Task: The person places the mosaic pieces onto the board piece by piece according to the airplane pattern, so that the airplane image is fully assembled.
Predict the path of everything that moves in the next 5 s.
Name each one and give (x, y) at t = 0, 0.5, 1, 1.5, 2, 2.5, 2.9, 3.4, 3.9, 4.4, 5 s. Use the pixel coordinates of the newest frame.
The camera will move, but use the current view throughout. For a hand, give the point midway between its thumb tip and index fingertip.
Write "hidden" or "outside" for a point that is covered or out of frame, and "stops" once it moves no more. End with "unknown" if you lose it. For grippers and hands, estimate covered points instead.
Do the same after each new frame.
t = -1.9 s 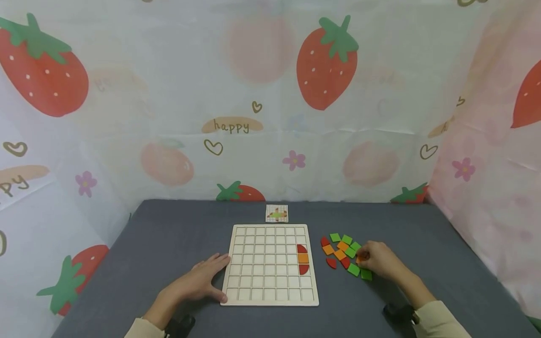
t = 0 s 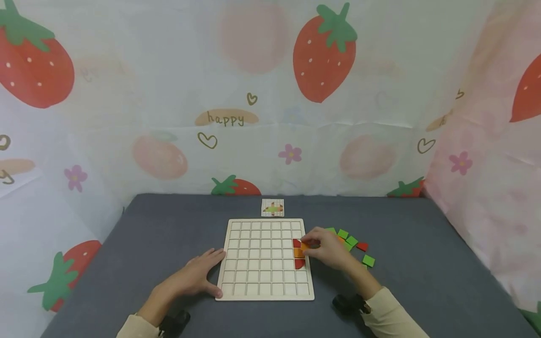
orange square tile: (304, 248) (293, 251) (287, 252) stops
right hand: (297, 242) (285, 246) (281, 247) (279, 248) (286, 242) (308, 237) (314, 239) (314, 241) (313, 242) (311, 243) (306, 243)

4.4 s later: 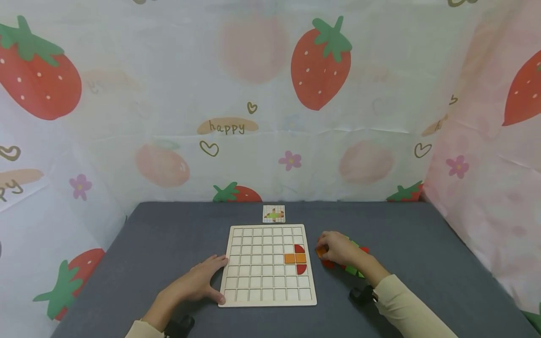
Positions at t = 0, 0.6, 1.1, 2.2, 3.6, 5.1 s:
orange square tile: (322, 251) (318, 253) (304, 261) (291, 265) (290, 269) (290, 269)
right hand: (312, 248) (308, 249) (295, 255) (282, 262) (290, 255) (349, 253)

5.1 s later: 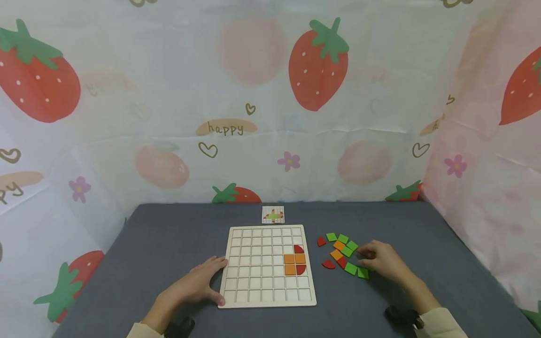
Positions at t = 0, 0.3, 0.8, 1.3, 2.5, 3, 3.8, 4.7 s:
green square tile: hidden (368, 263) (368, 263) (367, 261) (322, 252) (303, 253) (282, 255) (278, 257)
right hand: (348, 253) (353, 256) (355, 259) (354, 256) (312, 246) (295, 246) (275, 250) (271, 255)

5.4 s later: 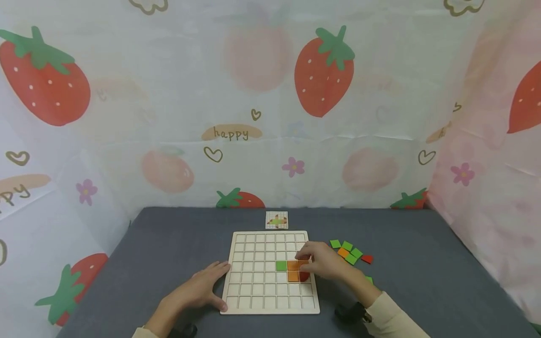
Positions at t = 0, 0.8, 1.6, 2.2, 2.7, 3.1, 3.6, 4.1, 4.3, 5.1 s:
green square tile: (369, 280) hidden (366, 280) (362, 278) (342, 271) (323, 270) (302, 270) (288, 271) (284, 273) (282, 274)
right hand: (292, 258) (337, 265) (350, 274) (349, 273) (330, 266) (313, 264) (292, 264) (278, 269) (274, 269) (273, 270)

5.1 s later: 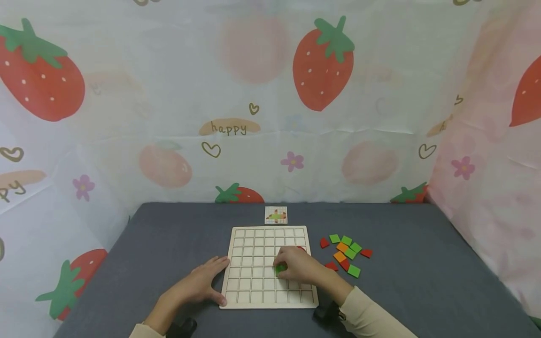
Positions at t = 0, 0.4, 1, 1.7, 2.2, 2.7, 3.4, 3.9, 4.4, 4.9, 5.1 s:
green square tile: (346, 240) (346, 240) (346, 240) (346, 240) (345, 239) (345, 239) (338, 241) (325, 242) (308, 245) (293, 250) (286, 251)
right hand: (273, 265) (274, 261) (306, 245) (334, 236) (336, 237) (335, 237) (329, 235) (317, 238) (302, 240) (286, 244) (280, 245)

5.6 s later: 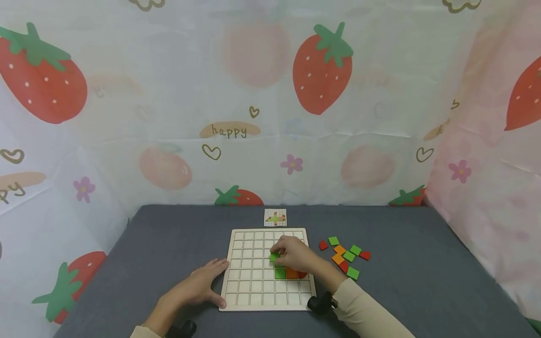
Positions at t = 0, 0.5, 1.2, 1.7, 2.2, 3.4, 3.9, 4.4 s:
right hand: (269, 252) (263, 255) (262, 256) (266, 252) (291, 234) (320, 237) stops

